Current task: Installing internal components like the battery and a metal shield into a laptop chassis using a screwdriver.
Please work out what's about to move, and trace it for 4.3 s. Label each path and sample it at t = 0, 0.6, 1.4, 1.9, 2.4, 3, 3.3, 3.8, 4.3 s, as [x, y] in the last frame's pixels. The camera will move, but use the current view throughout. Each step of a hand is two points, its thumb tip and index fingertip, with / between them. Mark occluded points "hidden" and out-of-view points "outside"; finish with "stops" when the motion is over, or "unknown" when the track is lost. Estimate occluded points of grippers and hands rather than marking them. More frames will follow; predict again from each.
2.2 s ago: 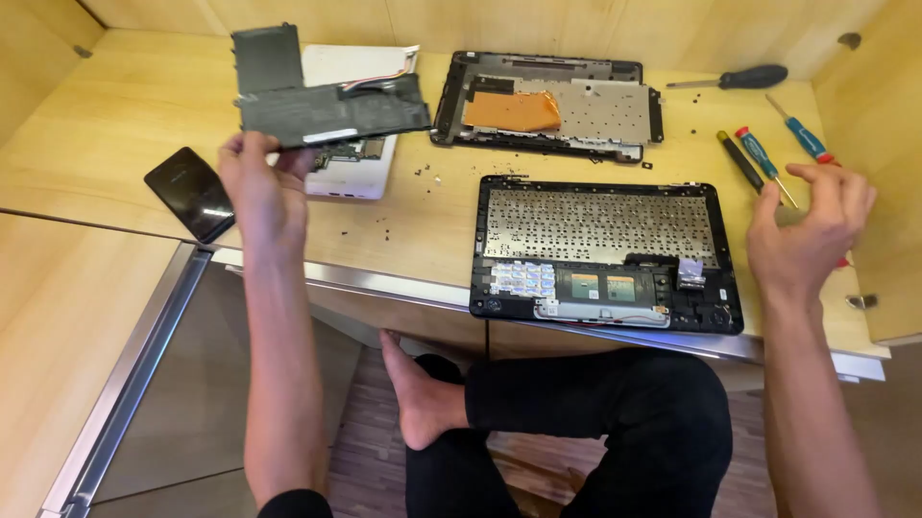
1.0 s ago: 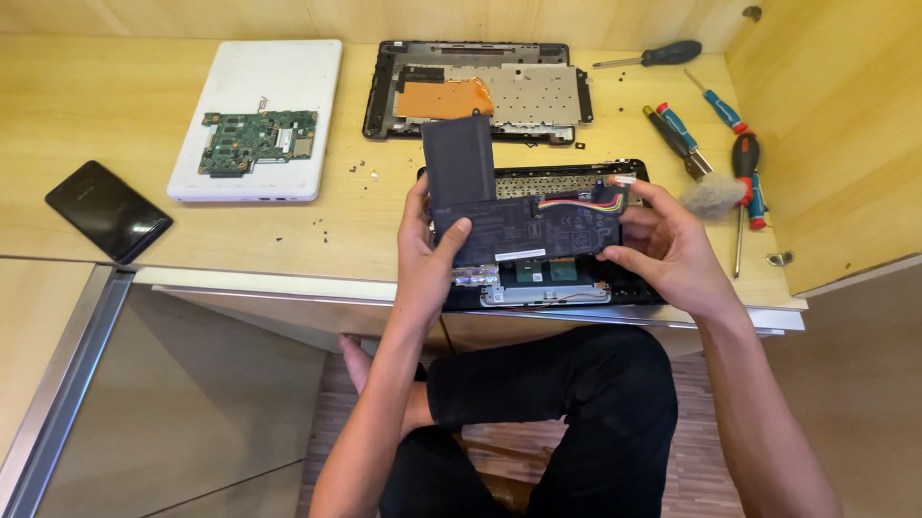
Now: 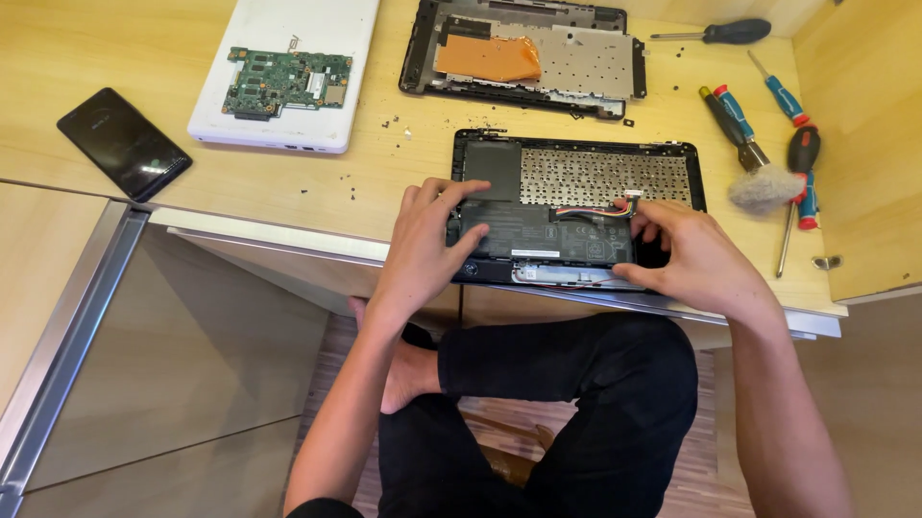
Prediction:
left hand: [484, 226]/[488, 186] [474, 261]/[466, 212] [475, 284]/[476, 230] [502, 286]/[512, 247] [604, 302]/[618, 263] [593, 302]/[619, 275] [615, 297]/[635, 262] [624, 299]/[648, 266] [634, 295]/[651, 265]
right hand: [613, 271]/[640, 247] [606, 272]/[628, 241] [621, 268]/[640, 241] [662, 241]/[656, 209] [757, 182]/[743, 182] [759, 191]/[749, 187] [761, 190]/[755, 186] stops

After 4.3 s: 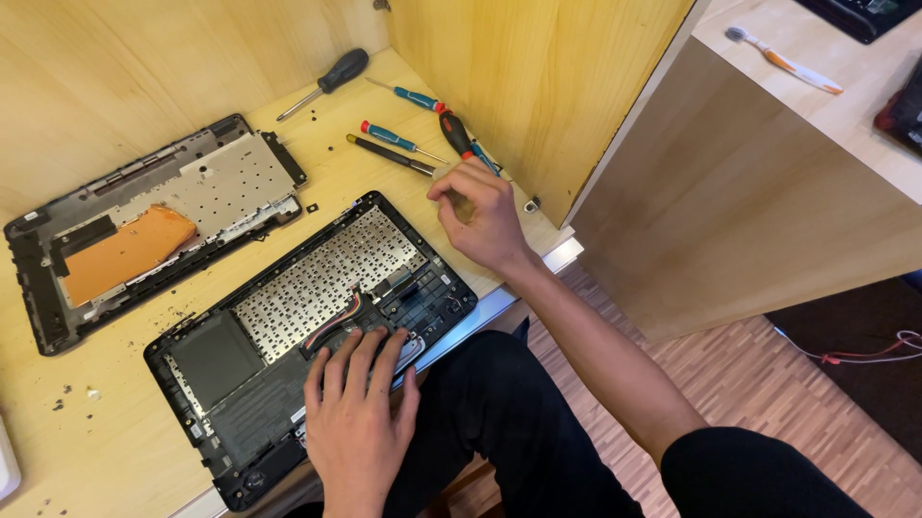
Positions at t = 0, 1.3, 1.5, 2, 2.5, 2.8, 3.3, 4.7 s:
large red and black screwdriver: [460, 141] [460, 141] [460, 141] [460, 141] [460, 141] [460, 141] [460, 141] [477, 152]
right hand: [438, 195]/[430, 201] [427, 218]/[418, 169] [434, 205]/[420, 171] [434, 207]/[419, 172] [431, 211]/[417, 176] [432, 211]/[416, 177] [429, 211]/[417, 177] [499, 216]/[507, 212]

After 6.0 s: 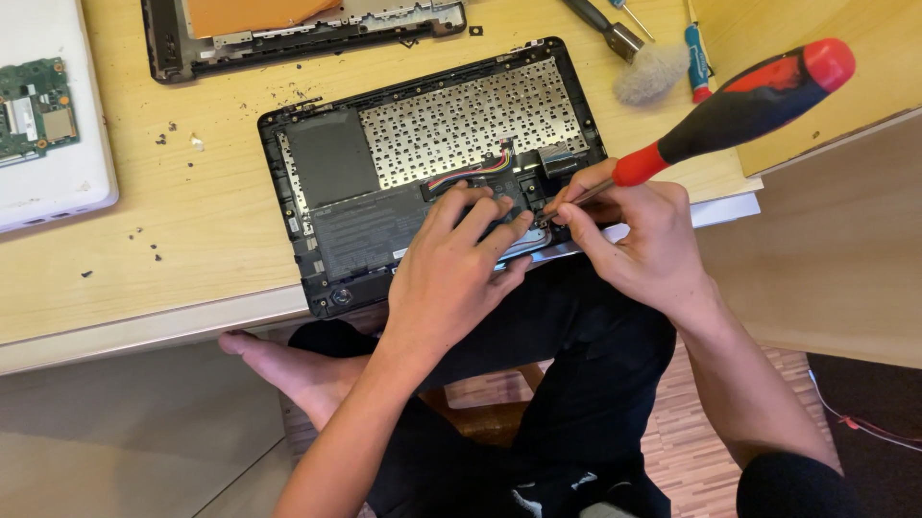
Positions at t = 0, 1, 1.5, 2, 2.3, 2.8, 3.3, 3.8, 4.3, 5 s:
black L-shaped laptop battery: [386, 219] [386, 219] [386, 219] [386, 219] [386, 219] [386, 219] [386, 219] [386, 219] [422, 219] [427, 217]
large red and black screwdriver: [684, 141] [614, 103] [596, 122] [613, 150] [607, 149] [609, 131] [592, 151] [607, 175] [651, 178] [656, 171]
left hand: [519, 254]/[522, 219] [519, 258]/[522, 221] [587, 214]/[570, 171] [576, 199]/[597, 196] [585, 225]/[566, 199] [564, 217]/[574, 179] [513, 228]/[520, 171] [487, 246]/[465, 146] [475, 252]/[469, 179] [468, 246]/[440, 191]
right hand: [562, 206]/[568, 201] [547, 199]/[551, 193] [540, 195]/[557, 208] [597, 209]/[584, 153] [554, 196]/[578, 185] [546, 190]/[553, 176] [538, 207]/[549, 189] [558, 209]/[552, 197] [555, 209]/[560, 206] [562, 212]/[565, 161]

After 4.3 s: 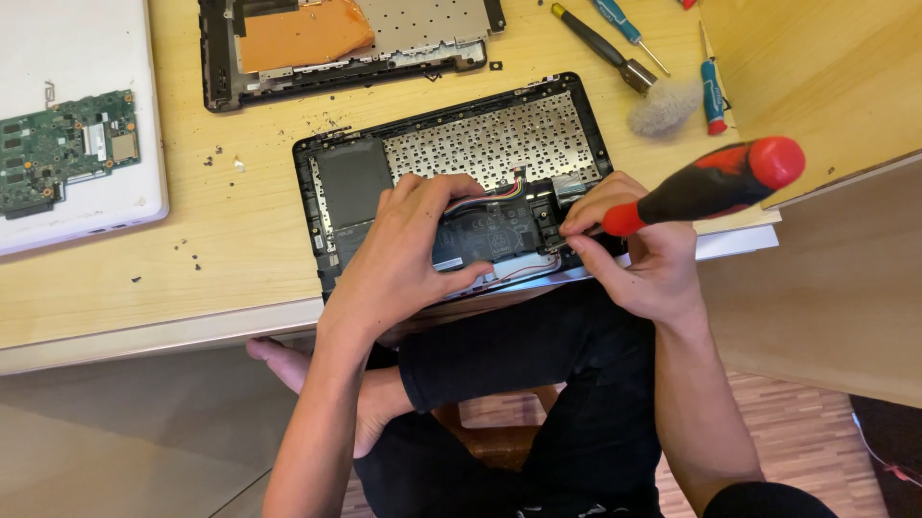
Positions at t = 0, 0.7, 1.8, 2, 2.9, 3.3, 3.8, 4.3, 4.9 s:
black L-shaped laptop battery: [439, 237] [443, 234] [398, 245] [398, 245] [448, 236] [453, 233] [455, 237] [451, 241] [451, 232]
large red and black screwdriver: [660, 206] [665, 199] [621, 166] [618, 168] [749, 169] [708, 156] [763, 164] [760, 159] [768, 159]
left hand: [488, 271]/[484, 202] [482, 265]/[457, 213] [555, 243]/[564, 230] [569, 244]/[549, 238] [486, 265]/[496, 176] [483, 262]/[481, 199] [487, 270]/[478, 206] [481, 272]/[477, 214] [478, 263]/[480, 204]
right hand: [565, 232]/[570, 230] [571, 236]/[575, 188] [558, 225]/[553, 219] [552, 230]/[561, 214] [625, 199]/[626, 182] [604, 205]/[600, 189] [645, 187]/[644, 174] [646, 182]/[645, 171] [656, 179]/[657, 170]

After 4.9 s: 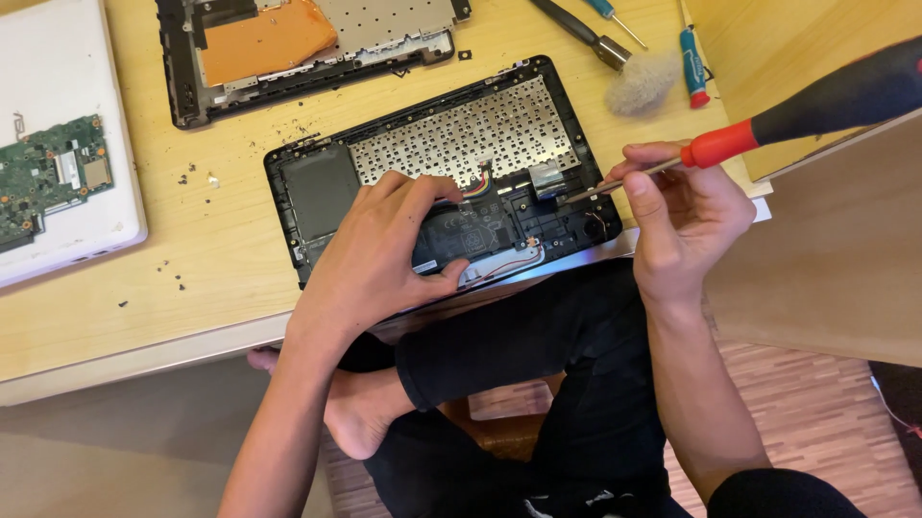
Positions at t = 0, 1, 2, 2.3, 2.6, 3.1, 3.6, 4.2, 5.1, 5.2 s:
black L-shaped laptop battery: [429, 235] [392, 236] [129, 163] [14, 159] [40, 165] [36, 186] stops
large red and black screwdriver: [749, 135] [768, 125] [749, 121] [746, 92] [664, 38] [615, 51] [634, 37] stops
perforated metal shield with copper foil: [334, 32] [334, 32] [334, 32] [334, 32] [334, 32] [334, 32] [349, 5] outside [337, 5] [349, 21]
left hand: [460, 264]/[455, 204] [463, 254]/[458, 221] [225, 206]/[186, 114] [88, 189]/[19, 103] [97, 198]/[49, 116] [319, 183]/[301, 96] [239, 77]/[236, 59] [214, 36]/[211, 28] [293, 145]/[303, 155] [278, 173]/[312, 139]
right hand: [632, 166]/[633, 155] [652, 162]/[655, 150] [656, 156]/[657, 138] [657, 148]/[653, 133] [682, 109]/[660, 83] [649, 92]/[652, 63] outside outside [422, 293]/[350, 233] outside

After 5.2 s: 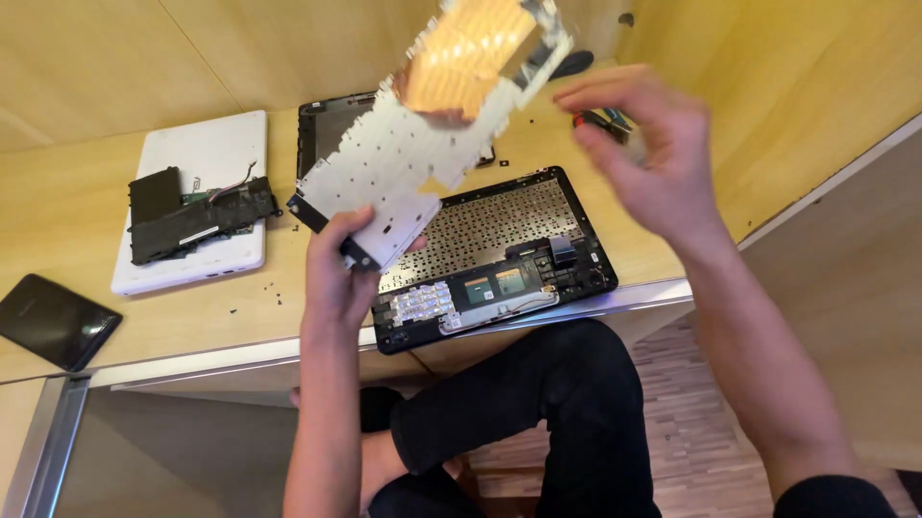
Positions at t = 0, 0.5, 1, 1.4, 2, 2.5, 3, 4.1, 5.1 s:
perforated metal shield with copper foil: [429, 132] [445, 203] [457, 210] [478, 227] [470, 231] [478, 237] [463, 244] [463, 239] [467, 235]
left hand: [373, 212]/[394, 198] [377, 252]/[368, 226] [372, 261]/[363, 239] [412, 259]/[381, 207] [401, 265]/[377, 227] [418, 272]/[383, 226] [552, 249]/[545, 247] [556, 198]/[547, 199] [472, 273]/[461, 221]
right hand: [573, 123]/[566, 104] [584, 253]/[555, 235] [550, 239]/[543, 231] [569, 235]/[567, 220] [585, 239]/[570, 215] [578, 233]/[584, 230] [577, 230]/[584, 227] [576, 219]/[575, 209] [565, 220]/[568, 197]

